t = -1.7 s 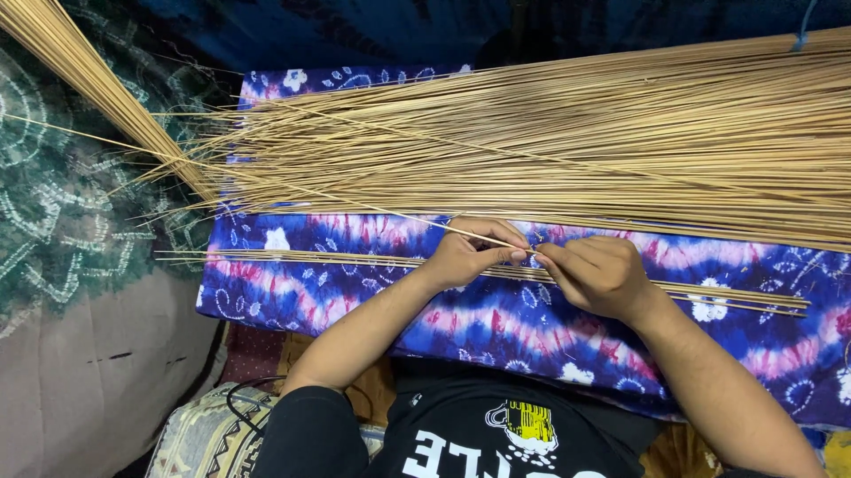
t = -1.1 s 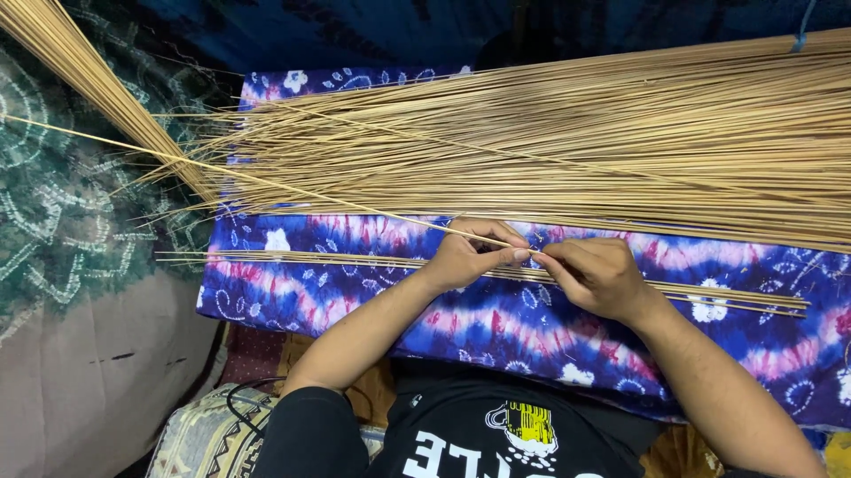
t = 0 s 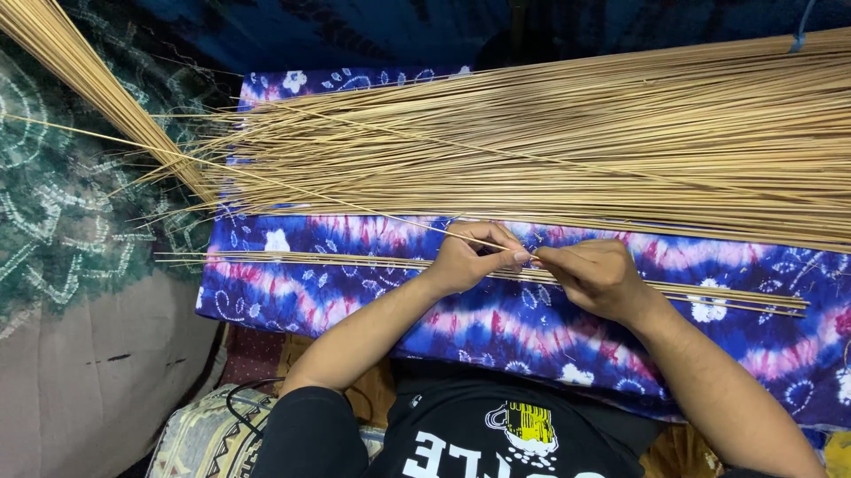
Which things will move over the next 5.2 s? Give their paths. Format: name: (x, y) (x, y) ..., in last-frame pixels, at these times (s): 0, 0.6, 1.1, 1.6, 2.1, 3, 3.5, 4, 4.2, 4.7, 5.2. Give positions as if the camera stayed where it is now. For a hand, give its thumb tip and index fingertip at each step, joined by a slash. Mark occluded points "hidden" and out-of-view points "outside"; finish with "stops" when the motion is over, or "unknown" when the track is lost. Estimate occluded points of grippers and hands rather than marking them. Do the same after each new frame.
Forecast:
long thin tan reed stick: (273, 183) (271, 184) (272, 179) (273, 176) (273, 178) (274, 179) (277, 180) (294, 179) stops

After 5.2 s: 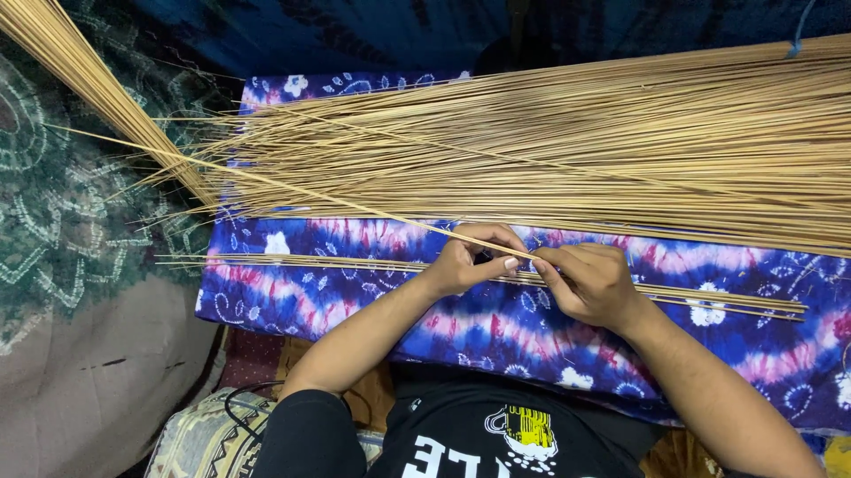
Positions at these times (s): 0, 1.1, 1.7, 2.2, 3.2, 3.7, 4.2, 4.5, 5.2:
long thin tan reed stick: (290, 186) (284, 203) (284, 201) (283, 202) (284, 204) (283, 204) (282, 200) (283, 203) (269, 208)

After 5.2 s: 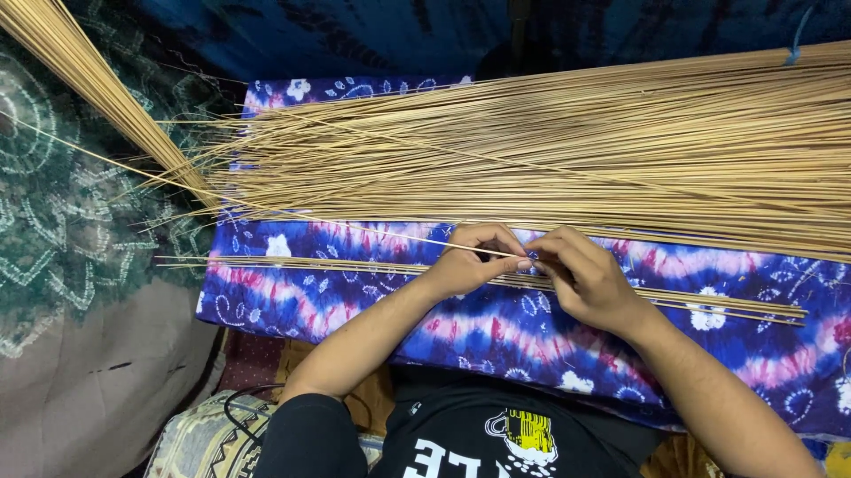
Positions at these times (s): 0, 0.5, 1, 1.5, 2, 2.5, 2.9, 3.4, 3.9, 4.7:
long thin tan reed stick: (273, 210) (265, 218) (265, 209) (264, 210) (265, 209) (264, 214) (263, 213) (262, 214) (263, 213) (261, 237)
left hand: (529, 263)/(526, 254) (531, 263)/(527, 257) (531, 263)/(527, 256) (530, 265)/(526, 259) (529, 262)/(525, 257) (529, 261)/(526, 255) (528, 259)/(524, 253) (527, 257)/(522, 250) (529, 256)/(524, 247) (521, 248)/(514, 243)
right hand: (536, 260)/(528, 247) (546, 258)/(540, 263) (547, 258)/(539, 271) (546, 258)/(534, 270) (548, 257)/(534, 266) (548, 252)/(528, 242) (549, 253)/(531, 237) (545, 251)/(530, 231) (545, 250)/(532, 228) (552, 242)/(547, 242)

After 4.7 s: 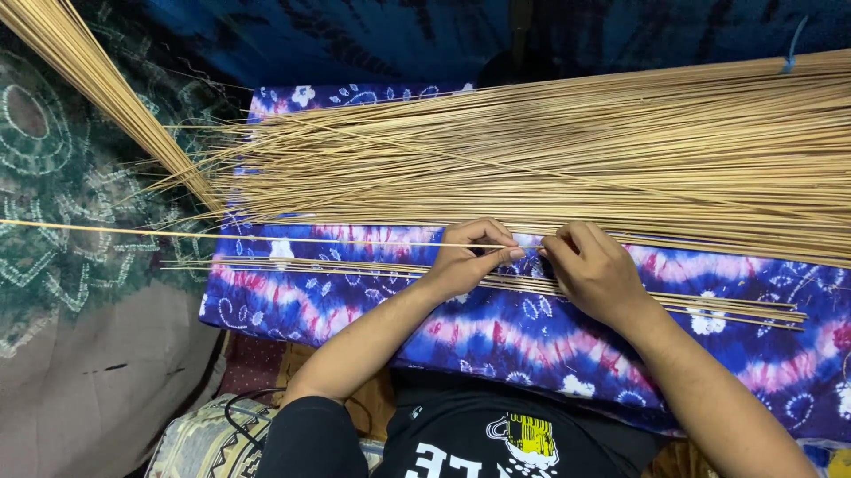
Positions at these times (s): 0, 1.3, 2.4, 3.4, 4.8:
long thin tan reed stick: (266, 239) (266, 207) (266, 207) (266, 209) (267, 149)
left hand: (523, 250)/(515, 245) (506, 234)/(502, 230) (507, 234)/(502, 232) (508, 235)/(503, 233) (526, 255)/(534, 255)
right hand: (552, 245)/(548, 245) (564, 246)/(541, 234) (567, 251)/(543, 237) (573, 248)/(547, 242) (543, 263)/(531, 254)

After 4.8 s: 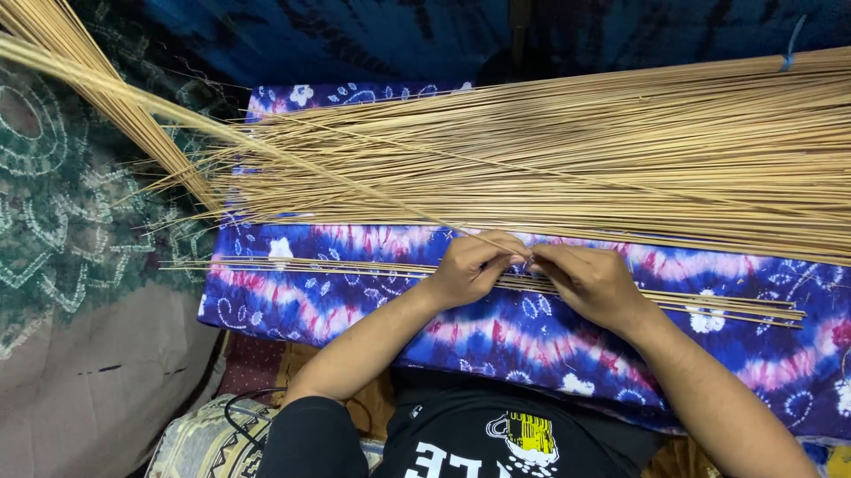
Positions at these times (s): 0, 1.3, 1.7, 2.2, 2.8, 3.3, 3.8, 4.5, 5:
long thin tan reed stick: (266, 149) (683, 260) (685, 267) (685, 255) stops
left hand: (526, 254)/(533, 254) (522, 245)/(530, 243) (513, 238)/(521, 234) (517, 248)/(518, 251) (517, 246)/(509, 249) (516, 255)/(508, 258) (513, 255)/(501, 257) (513, 259)/(504, 261) (515, 259)/(507, 263)
right hand: (543, 261)/(531, 253) (564, 247)/(561, 246) (572, 243)/(573, 243) (583, 244)/(582, 251) (585, 250)/(582, 249) (590, 255)/(587, 252) (586, 256)/(584, 254) (577, 259)/(575, 256) (576, 263)/(571, 260)

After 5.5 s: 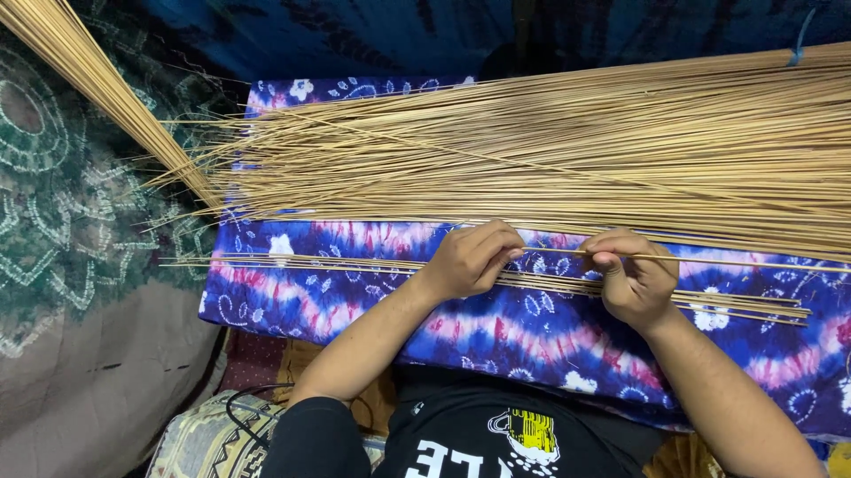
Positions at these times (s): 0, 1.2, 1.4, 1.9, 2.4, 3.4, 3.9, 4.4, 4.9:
long thin tan reed stick: (685, 259) (669, 338) (621, 344) stops
left hand: (520, 249)/(521, 249) (505, 225)/(505, 217) (496, 212)/(494, 200) (497, 212)/(499, 204) (496, 211)/(500, 211) (496, 213)/(496, 216) (494, 214)/(494, 215) (494, 216)/(492, 217) (490, 208)/(498, 216)
right hand: (597, 253)/(590, 250) (562, 271)/(567, 264) (548, 272)/(544, 269) (551, 276)/(543, 266) (563, 281)/(546, 268) (558, 289)/(543, 273) (553, 283)/(540, 271) (552, 287)/(539, 272) (560, 287)/(541, 270)

